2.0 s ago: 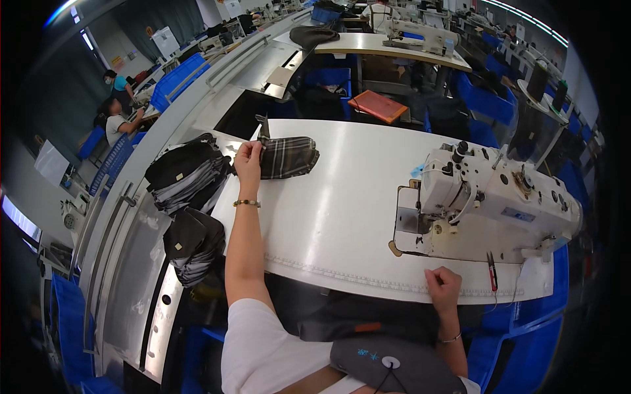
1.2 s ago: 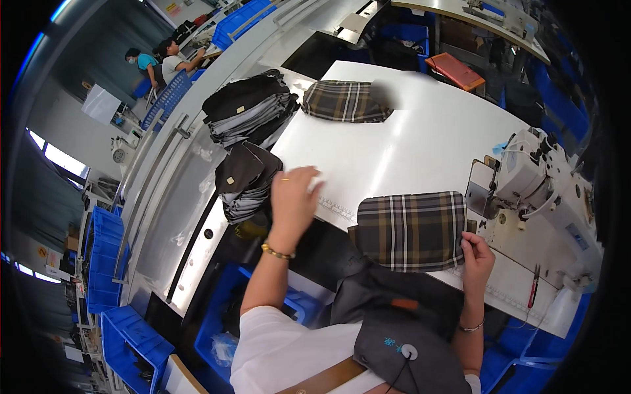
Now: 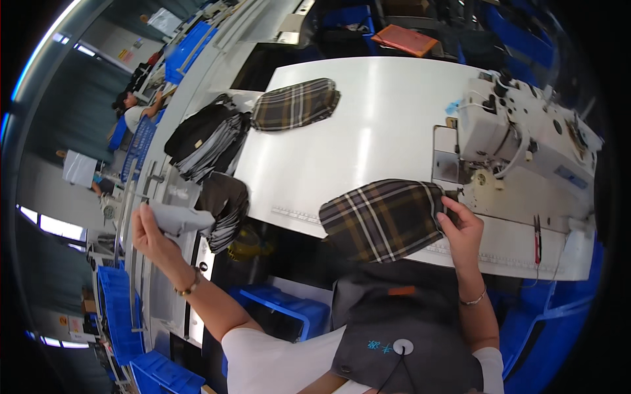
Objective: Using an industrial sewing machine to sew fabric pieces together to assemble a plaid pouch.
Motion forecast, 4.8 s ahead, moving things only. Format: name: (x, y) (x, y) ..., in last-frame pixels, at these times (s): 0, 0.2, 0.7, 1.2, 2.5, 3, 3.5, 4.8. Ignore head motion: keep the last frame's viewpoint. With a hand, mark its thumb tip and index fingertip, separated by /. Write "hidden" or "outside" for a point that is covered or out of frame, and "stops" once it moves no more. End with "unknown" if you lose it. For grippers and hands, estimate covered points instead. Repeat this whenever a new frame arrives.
plaid fabric panel: (381, 221) (384, 213) (421, 186) hidden hidden hidden hidden hidden
black fabric panel with beige tag and grey backing: (182, 219) (327, 239) (420, 240) (420, 250) (429, 229) (432, 226) (435, 226) (440, 233)
left hand: (148, 205)/(159, 206) (297, 193)/(299, 202) (419, 209)/(408, 187) (401, 244)/(398, 233) (438, 208)/(434, 201) (441, 206)/(434, 200) (440, 209)/(429, 201) (447, 214)/(445, 209)
right hand: (439, 216)/(441, 199) (437, 215)/(439, 201) (441, 221)/(443, 215) (435, 241)/(440, 242) (454, 207)/(465, 204) (457, 214)/(465, 210) (458, 212)/(466, 209) (455, 216)/(460, 217)

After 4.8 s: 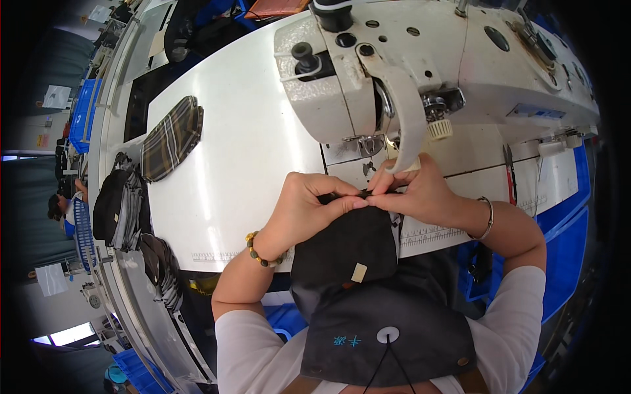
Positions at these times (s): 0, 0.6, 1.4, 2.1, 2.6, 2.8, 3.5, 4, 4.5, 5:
plaid fabric panel: hidden hidden hidden (298, 238) (294, 226) (298, 219) (244, 201) (246, 204) (256, 216) (258, 142)
black fabric panel with beige tag and grey backing: (345, 244) (337, 233) (328, 232) (302, 194) (300, 182) (303, 179) (255, 148) (265, 156) (272, 163) (277, 170)
left hand: (360, 202)/(356, 195) (334, 184)/(329, 182) (337, 177)/(334, 178) (337, 128)/(343, 111) (329, 116)/(334, 97) (322, 135)/(328, 108) (321, 157)/(335, 146) (345, 149)/(345, 144) (341, 174)/(353, 156) (345, 173)/(357, 152)
right hand: (371, 200)/(379, 199) (375, 200)/(382, 193) (385, 202)/(366, 206) (374, 171)/(363, 161) (376, 170)/(361, 155) (380, 170)/(370, 160) (376, 184)/(353, 161) (376, 185)/(354, 161) (380, 186)/(361, 163) (378, 180)/(364, 164)

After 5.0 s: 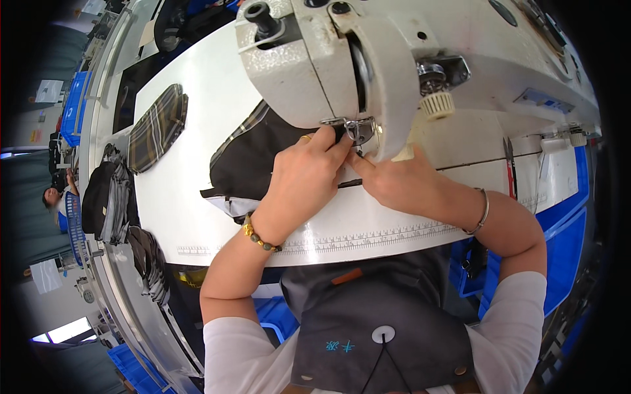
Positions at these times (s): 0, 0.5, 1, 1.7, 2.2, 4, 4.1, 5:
plaid fabric panel: (242, 130) (235, 139) (240, 155) (246, 174) (248, 180) hidden hidden hidden
black fabric panel with beige tag and grey backing: (261, 160) (264, 160) (270, 167) (282, 172) (286, 185) (299, 182) (299, 182) (291, 176)
left hand: (334, 163)/(348, 141) (323, 172)/(339, 146) (327, 180)/(340, 151) (331, 185)/(343, 165) (335, 189)/(341, 159) (337, 209)/(355, 175) stops
right hand: (369, 171)/(355, 153) (368, 175)/(355, 161) (366, 197)/(351, 175) (359, 216)/(352, 178) (355, 203)/(363, 176) (364, 222)/(368, 208) (363, 223)/(367, 209) (371, 217)/(368, 199)

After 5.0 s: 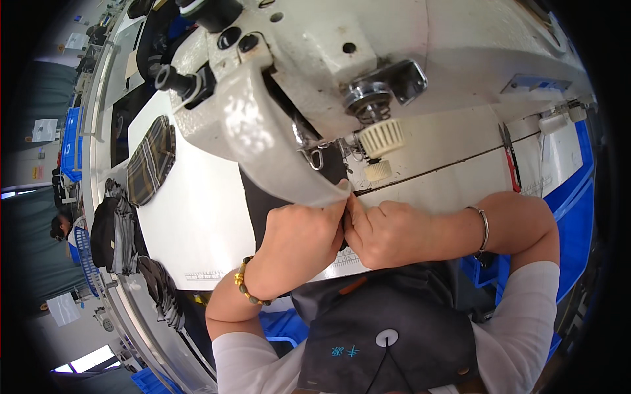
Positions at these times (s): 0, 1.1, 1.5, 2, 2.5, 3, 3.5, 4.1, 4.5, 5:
black fabric panel with beige tag and grey backing: (281, 197) (265, 177) (265, 177) (251, 166) (243, 160) (266, 157) (250, 148) (246, 146) (246, 152) (250, 171)
left hand: (330, 224)/(341, 186) (323, 206)/(338, 195) (328, 207)/(344, 193) (312, 174)/(328, 157) (308, 163)/(316, 154) (320, 197)/(325, 186) (311, 200)/(316, 195) (316, 164)/(314, 157) (323, 168)/(324, 159) (315, 191)/(324, 176)
right hand: (367, 227)/(361, 210) (365, 220)/(355, 208) (367, 232)/(359, 217) (357, 196)/(359, 191) (358, 201)/(345, 186) (359, 186)/(340, 167) (354, 183)/(347, 175) (358, 205)/(357, 198) (361, 204)/(359, 195) (363, 208)/(354, 199)

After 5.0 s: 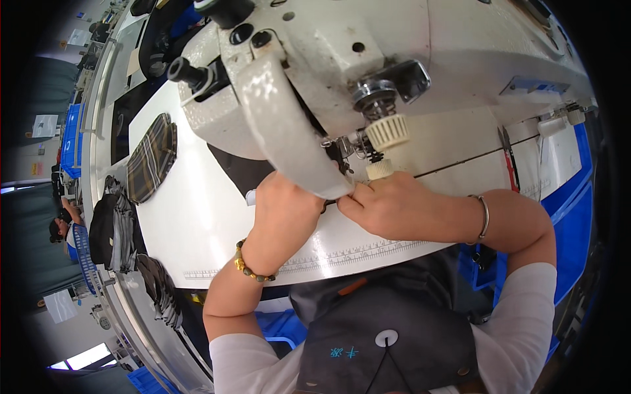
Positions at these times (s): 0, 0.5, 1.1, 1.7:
left hand: (316, 190)/(324, 176) (327, 180)/(327, 170) (317, 185)/(331, 164) (331, 180)/(334, 165)

